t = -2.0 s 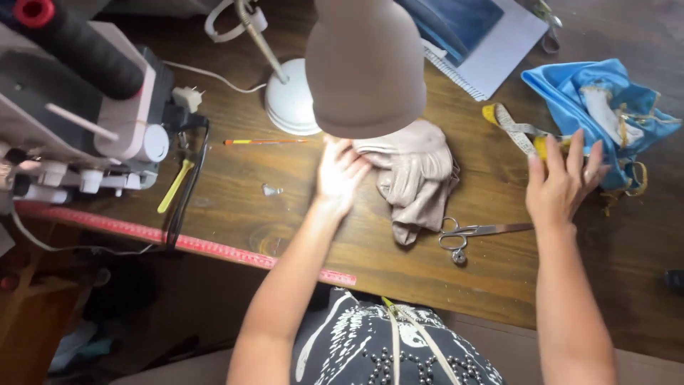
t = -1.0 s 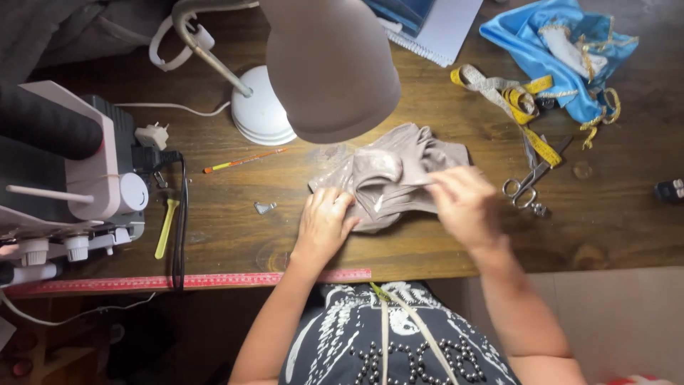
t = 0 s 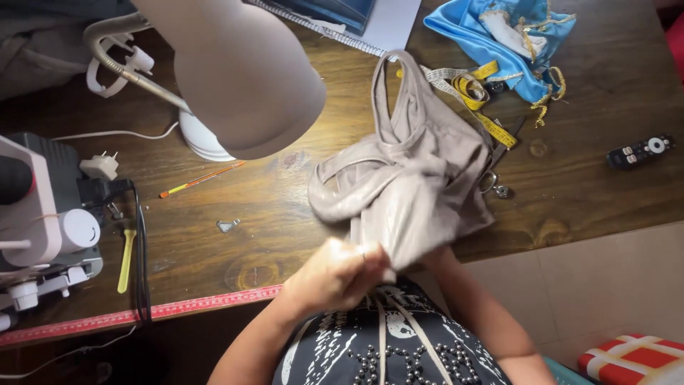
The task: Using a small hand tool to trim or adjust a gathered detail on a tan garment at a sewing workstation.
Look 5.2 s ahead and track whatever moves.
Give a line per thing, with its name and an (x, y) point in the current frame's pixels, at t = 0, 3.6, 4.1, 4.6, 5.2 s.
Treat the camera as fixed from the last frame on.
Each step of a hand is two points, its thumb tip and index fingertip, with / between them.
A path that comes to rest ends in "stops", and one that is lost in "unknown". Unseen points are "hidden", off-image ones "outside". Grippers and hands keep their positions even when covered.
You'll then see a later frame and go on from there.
tan tank top: (411, 182) (416, 241) (396, 210) (390, 200) (381, 209)
left hand: (383, 265)/(375, 262) outside (370, 186)/(353, 143) (341, 241)/(300, 231) (300, 209)/(289, 213)
right hand: (389, 205)/(395, 193) (633, 255)/(598, 243) (466, 244)/(466, 209) (484, 156)/(487, 142) (463, 183)/(466, 173)

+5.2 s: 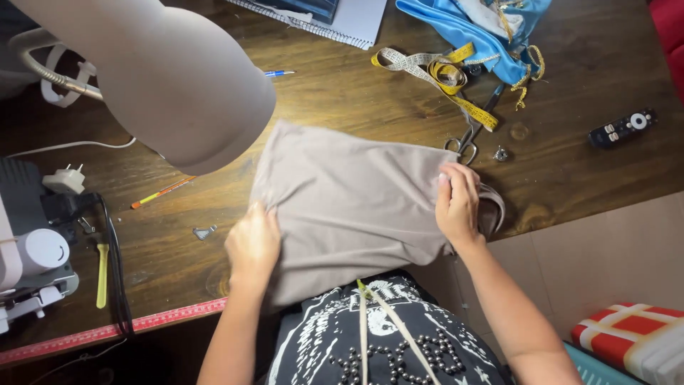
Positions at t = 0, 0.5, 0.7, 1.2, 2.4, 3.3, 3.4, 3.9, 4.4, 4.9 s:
tan tank top: (358, 209) (362, 217) (357, 217) (357, 199) (358, 181) (367, 184) (371, 184) (379, 229) (360, 207) (369, 154)
left hand: (276, 213)/(265, 217) (284, 154)/(258, 139) (263, 150)/(240, 137) (238, 139)/(227, 133) (276, 252)/(270, 262) (340, 304)/(334, 294) (339, 312)/(342, 305) (341, 360)/(325, 338) (301, 300)/(272, 300) (300, 234)/(281, 224)
right hand: (440, 177)/(442, 167) (430, 157)/(437, 142) (429, 160)/(434, 146) (451, 99)/(452, 98) (425, 217)/(429, 198) (469, 256)/(465, 247) (473, 270)/(474, 267) (468, 252)/(472, 260) (492, 194)/(490, 208) (422, 189)/(429, 190)

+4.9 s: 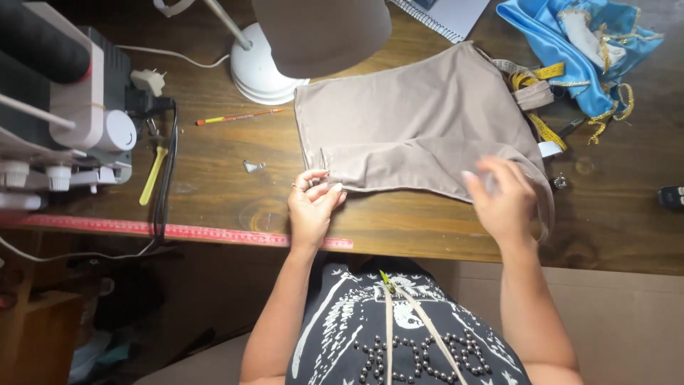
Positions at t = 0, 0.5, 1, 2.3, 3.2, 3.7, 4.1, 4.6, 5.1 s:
yellow-green thread snips: (386, 281) (342, 257) (393, 263) (362, 198) (370, 192) (372, 205) stops
left hand: (337, 187)/(322, 172) (325, 173)/(317, 160) (320, 189)/(313, 182) (338, 164)/(344, 160) (352, 165)/(356, 163) (355, 179)/(358, 178) (354, 179)/(358, 182) (354, 173)/(360, 175) (354, 174)/(360, 175)
right hand: (469, 176)/(477, 179) (364, 237)/(350, 226) (367, 279)/(374, 251) (349, 191)/(342, 191) (356, 188)/(347, 189) (372, 179)/(358, 204) (370, 182)/(361, 208) (375, 188)/(360, 214) (374, 183)/(359, 207)

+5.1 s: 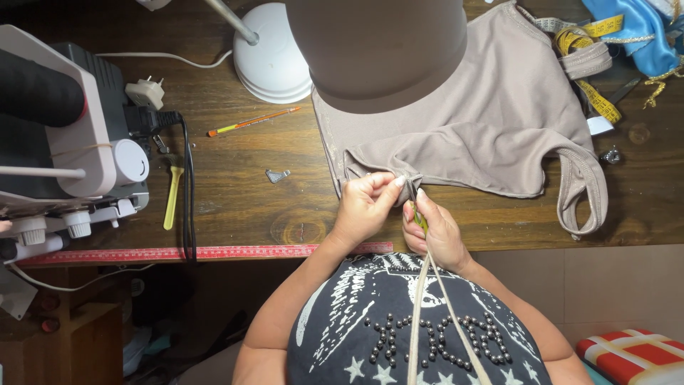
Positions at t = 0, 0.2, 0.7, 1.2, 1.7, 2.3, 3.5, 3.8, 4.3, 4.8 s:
left hand: (398, 182)/(404, 183) (399, 184)/(403, 191) (404, 188)/(408, 187) (404, 194)/(405, 197) (405, 193)/(407, 191) (408, 196)/(407, 197) (407, 186)/(410, 201) (411, 189)/(411, 201) (411, 195)/(412, 194) (412, 197)/(415, 194)
right hand: (422, 190)/(406, 217) (418, 190)/(409, 219) (424, 193)/(413, 222) (424, 195)/(414, 224) (425, 198)/(415, 227) stops

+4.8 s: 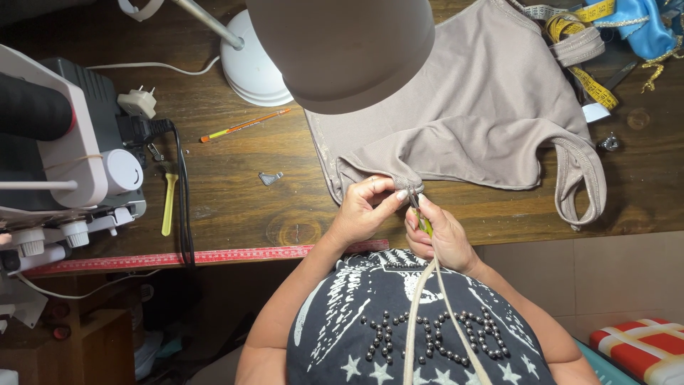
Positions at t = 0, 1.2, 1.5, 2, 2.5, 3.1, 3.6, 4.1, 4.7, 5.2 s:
yellow-green thread snips: (421, 215) (421, 215) (421, 214) (420, 217) (420, 218) (419, 218) (425, 219) (426, 196) stops
left hand: (404, 195)/(406, 191) (401, 191)/(401, 201) (401, 191)/(401, 201) (402, 192)/(399, 199) (402, 195)/(399, 201) (400, 194)/(398, 202) (401, 194)/(400, 201) (394, 183)/(402, 187) (396, 183)/(394, 177) (395, 181)/(396, 182)
right hand: (423, 196)/(412, 226) (423, 194)/(414, 226) (423, 194)/(413, 225) (418, 193)/(413, 225) (419, 195)/(414, 228) (420, 197)/(412, 229) (425, 195)/(416, 228) (404, 193)/(402, 175) (411, 179)/(410, 185) (407, 184)/(408, 187)

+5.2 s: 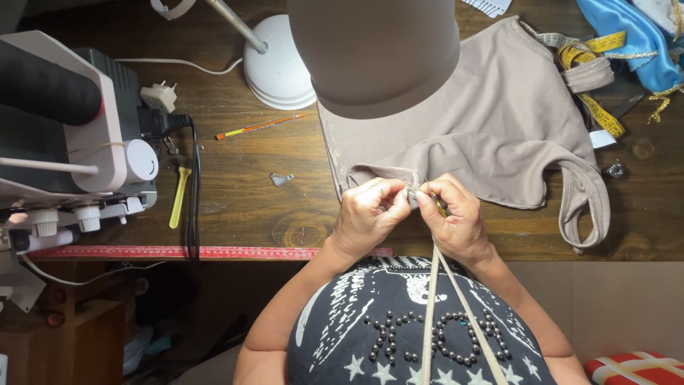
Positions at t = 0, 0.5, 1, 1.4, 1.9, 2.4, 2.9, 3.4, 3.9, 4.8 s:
tan tank top: (465, 128) (468, 126) (472, 124) (475, 122) (473, 124) (470, 123) (471, 120) (472, 120) stops
yellow-green thread snips: (438, 202) (442, 198) (463, 194) (447, 209) (449, 211) (453, 211) (446, 211) (449, 208) (453, 210) (448, 220)
left hand: (408, 190)/(408, 191) (412, 190)/(413, 190) (423, 194)/(423, 182) (425, 199)/(429, 188) (420, 199)/(426, 195) (422, 179)/(418, 168) (430, 191)/(431, 161) (430, 194)/(430, 163) (434, 196)/(435, 163) (443, 197)/(436, 162)
right hand: (418, 193)/(419, 196) (424, 189)/(425, 193) (444, 195)/(450, 186) (441, 208)/(434, 223) (443, 212)/(436, 229) (441, 210)/(434, 222) (435, 205)/(430, 218) (438, 204)/(433, 216) (441, 205)/(435, 219) (465, 205)/(428, 216)

